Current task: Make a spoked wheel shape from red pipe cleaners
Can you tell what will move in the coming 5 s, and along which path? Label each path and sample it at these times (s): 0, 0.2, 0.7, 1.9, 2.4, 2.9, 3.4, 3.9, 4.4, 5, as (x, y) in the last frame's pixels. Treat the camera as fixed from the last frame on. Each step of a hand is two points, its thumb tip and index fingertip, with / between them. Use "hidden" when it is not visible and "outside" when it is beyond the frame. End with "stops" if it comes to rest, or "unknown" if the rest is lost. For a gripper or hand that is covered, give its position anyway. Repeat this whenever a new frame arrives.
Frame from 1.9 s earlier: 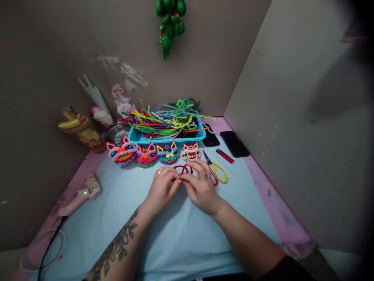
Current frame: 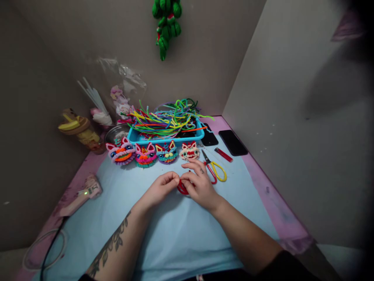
red pipe cleaner wheel: (183, 187) (183, 186) (184, 186) (183, 177) (181, 181) (182, 184) (181, 189) (183, 181) (182, 180) (180, 177)
left hand: (180, 179)/(177, 185) (181, 179)/(177, 185) (182, 180)/(178, 185) (178, 178)/(179, 183) (179, 180)/(180, 183) (179, 176)/(178, 183) (178, 178)/(177, 183) (181, 181)/(183, 185) (179, 177)/(179, 183) (174, 172)/(175, 176)
right hand: (186, 179)/(181, 181) (186, 179)/(181, 181) (183, 180)/(183, 183) (186, 176)/(181, 178) (185, 177)/(184, 182) (184, 177)/(181, 179) (184, 178)/(180, 179) (184, 176)/(185, 182) (186, 175)/(181, 177) (188, 173)/(185, 164)

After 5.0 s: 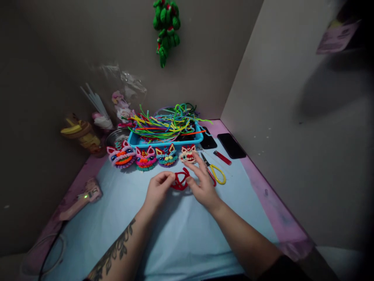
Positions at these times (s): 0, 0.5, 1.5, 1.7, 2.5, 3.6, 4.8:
red pipe cleaner wheel: (181, 180) (173, 168) (179, 176) (179, 176) (180, 176) (182, 175) (182, 186)
left hand: (175, 175)/(175, 179) (166, 170)/(168, 165) (178, 178)/(180, 178) (178, 179)/(179, 178) (176, 174)/(177, 179) (179, 178)/(179, 182) (182, 183)/(181, 188)
right hand: (188, 176)/(185, 167) (191, 168)/(188, 164) (187, 176)/(186, 175) (184, 178)/(184, 179) (185, 180)/(183, 183) (184, 180)/(183, 182) (186, 180)/(179, 180)

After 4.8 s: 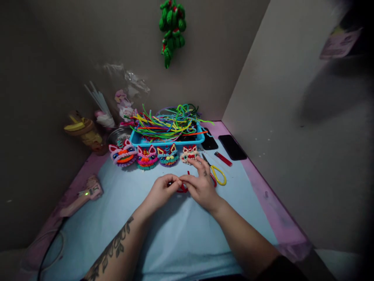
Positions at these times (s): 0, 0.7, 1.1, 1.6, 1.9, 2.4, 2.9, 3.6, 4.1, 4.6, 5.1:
red pipe cleaner wheel: (183, 185) (182, 186) (183, 185) (183, 189) (183, 188) (179, 175) (184, 185) (184, 184) (181, 172) (182, 171) (182, 176)
left hand: (183, 183)/(182, 187) (182, 181)/(180, 185) (182, 184)/(181, 190) (181, 184)/(179, 189) (183, 183)/(181, 189) (182, 185)/(183, 187) (182, 180)/(182, 186) (183, 183)/(184, 188) (173, 172)/(174, 168) (175, 174)/(178, 169) (175, 174)/(177, 175)
right hand: (188, 180)/(180, 179) (187, 180)/(182, 181) (185, 181)/(183, 187) (185, 183)/(181, 184) (185, 181)/(184, 185) (185, 181)/(186, 185) (188, 178)/(185, 181) (187, 180)/(185, 184) (192, 168)/(188, 165) (192, 172)/(192, 164) (189, 175)/(190, 168)

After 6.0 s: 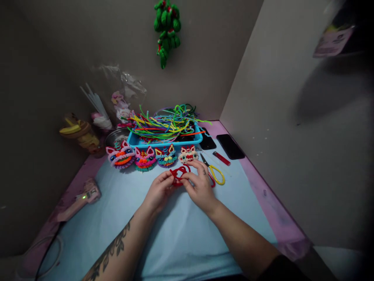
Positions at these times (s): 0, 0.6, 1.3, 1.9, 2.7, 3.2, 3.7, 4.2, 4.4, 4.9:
red pipe cleaner wheel: (179, 176) (180, 175) (180, 176) (170, 173) (174, 176) (173, 176) (173, 175) (182, 186) (182, 186) (178, 179)
left hand: (176, 177)/(176, 177) (175, 175)/(173, 177) (175, 176)/(175, 177) (163, 172)/(164, 170) (167, 172)/(169, 173) (165, 171)/(167, 172) (168, 172)/(165, 179) (180, 182)/(180, 187) (181, 184)/(181, 188) (181, 186)/(180, 187)
right hand: (185, 179)/(181, 179) (184, 181)/(181, 181) (185, 182)/(181, 184) (184, 177)/(183, 169) (184, 178)/(184, 178) (185, 176)/(185, 177) (192, 175)/(189, 170) (188, 182)/(178, 180) (187, 182)/(177, 180) (185, 181)/(179, 183)

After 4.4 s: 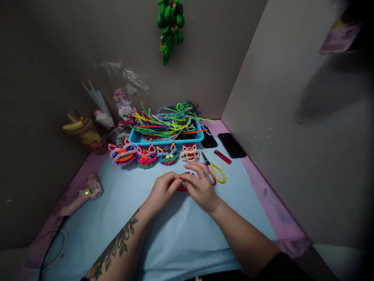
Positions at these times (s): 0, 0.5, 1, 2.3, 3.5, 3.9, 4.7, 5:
red pipe cleaner wheel: (183, 183) (179, 176) (180, 186) (183, 186) (187, 187) (180, 171) (185, 174) (182, 175)
left hand: (182, 181)/(182, 185) (182, 183)/(181, 184) (180, 179)/(177, 186) (182, 179)/(179, 186) (182, 180)/(181, 182) (173, 170)/(171, 175) (179, 175)/(181, 173) (174, 171)/(175, 179)
right hand: (187, 179)/(178, 177) (186, 178)/(180, 180) (184, 181)/(180, 182) (188, 178)/(181, 179) (186, 175)/(185, 172) (190, 171)/(188, 169) (190, 172)/(192, 176) (188, 175)/(190, 179)

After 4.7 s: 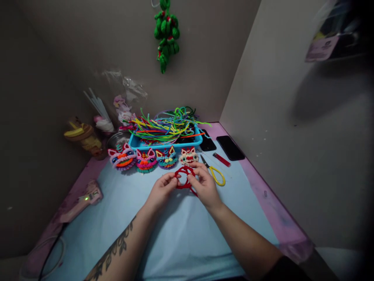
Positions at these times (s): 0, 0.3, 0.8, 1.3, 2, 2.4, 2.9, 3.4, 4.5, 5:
red pipe cleaner wheel: (185, 178) (181, 179) (174, 175) (174, 176) (176, 179) (176, 182) (177, 186) (176, 186) (173, 184) (172, 184)
left hand: (178, 178)/(180, 177) (174, 175)/(174, 183) (167, 172)/(165, 178) (168, 173)/(170, 174) (168, 172)/(165, 180) (170, 173)/(167, 181) (173, 176)/(168, 182) (172, 177)/(167, 183) (171, 173)/(167, 182) (171, 173)/(167, 182)
right hand: (189, 175)/(192, 179) (187, 178)/(189, 183) (189, 174)/(187, 165) (183, 178)/(183, 174) (191, 177)/(185, 177) (193, 175)/(185, 169) (188, 179)/(180, 178) (185, 180)/(178, 176) (184, 182)/(182, 184) (182, 185)/(180, 186)

